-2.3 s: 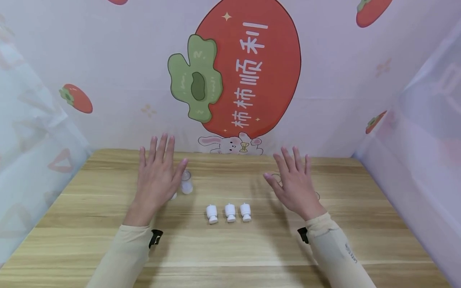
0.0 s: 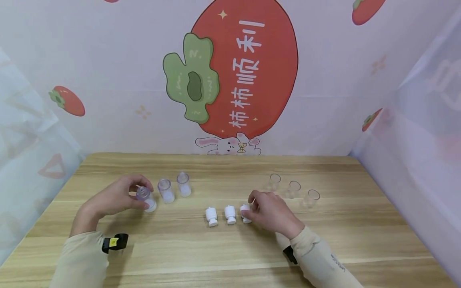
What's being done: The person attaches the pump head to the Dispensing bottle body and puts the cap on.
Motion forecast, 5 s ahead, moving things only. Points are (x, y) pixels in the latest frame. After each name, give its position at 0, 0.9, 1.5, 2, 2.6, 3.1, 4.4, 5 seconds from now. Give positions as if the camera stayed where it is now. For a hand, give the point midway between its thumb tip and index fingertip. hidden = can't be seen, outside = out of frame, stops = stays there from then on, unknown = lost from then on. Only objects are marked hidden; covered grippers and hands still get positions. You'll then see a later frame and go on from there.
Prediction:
clear dispensing bottle body: (146, 199) (143, 188) (162, 181) (180, 182) (193, 182) (202, 185) (213, 194) (217, 199)
white pump head: (246, 213) (247, 211) (249, 206) (251, 199) (253, 196) (252, 193) (248, 191) (243, 194)
left hand: (146, 200) (144, 190) (165, 184) (184, 187) (197, 185) (205, 187) (214, 197) (218, 201)
right hand: (243, 210) (243, 212) (242, 207) (244, 201) (246, 199) (245, 196) (242, 193) (236, 197)

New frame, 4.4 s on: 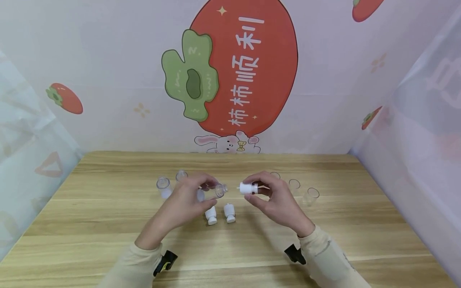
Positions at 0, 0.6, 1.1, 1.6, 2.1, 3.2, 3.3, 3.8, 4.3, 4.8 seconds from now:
clear dispensing bottle body: (212, 192) (217, 198) (219, 199) stops
white pump head: (248, 189) (243, 192) stops
left hand: (213, 196) (217, 200) (220, 202) stops
right hand: (241, 192) (235, 195) (235, 198) (234, 199) (232, 198) (233, 196) (233, 198) (232, 200) (234, 196) (235, 199)

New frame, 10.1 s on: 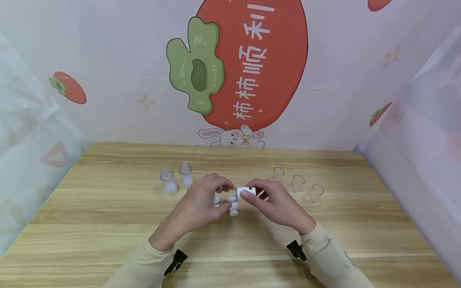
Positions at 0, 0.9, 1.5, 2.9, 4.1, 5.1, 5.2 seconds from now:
clear dispensing bottle body: (225, 197) (226, 197) (225, 196) (225, 195) (214, 187) stops
white pump head: (246, 193) (247, 193) (246, 192) (246, 193) (235, 181) stops
left hand: (229, 199) (229, 199) (228, 199) (228, 197) (218, 188) stops
right hand: (238, 197) (238, 195) (236, 195) (239, 198) (260, 185) (283, 175) (286, 175)

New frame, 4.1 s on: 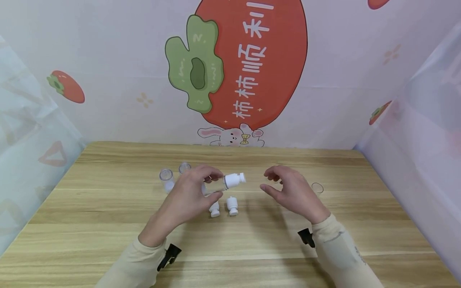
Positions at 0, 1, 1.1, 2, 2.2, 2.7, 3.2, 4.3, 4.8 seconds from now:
clear plastic cap: (315, 191) (315, 191) (315, 191) (315, 191) (315, 191) (314, 192) (314, 191) (301, 182) (284, 181)
right hand: (260, 184) (282, 174) (285, 174) (308, 183) (307, 185) (305, 189) (307, 192) (293, 183) (278, 183)

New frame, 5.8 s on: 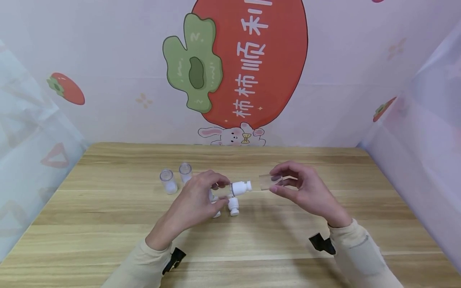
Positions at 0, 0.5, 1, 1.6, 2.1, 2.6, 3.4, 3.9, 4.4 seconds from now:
clear plastic cap: (271, 182) (267, 183) (263, 185) (255, 190) (250, 192) (250, 191) (249, 190) stops
right hand: (268, 183) (264, 185) (260, 188) (252, 192) (247, 194) (246, 194) (244, 192) stops

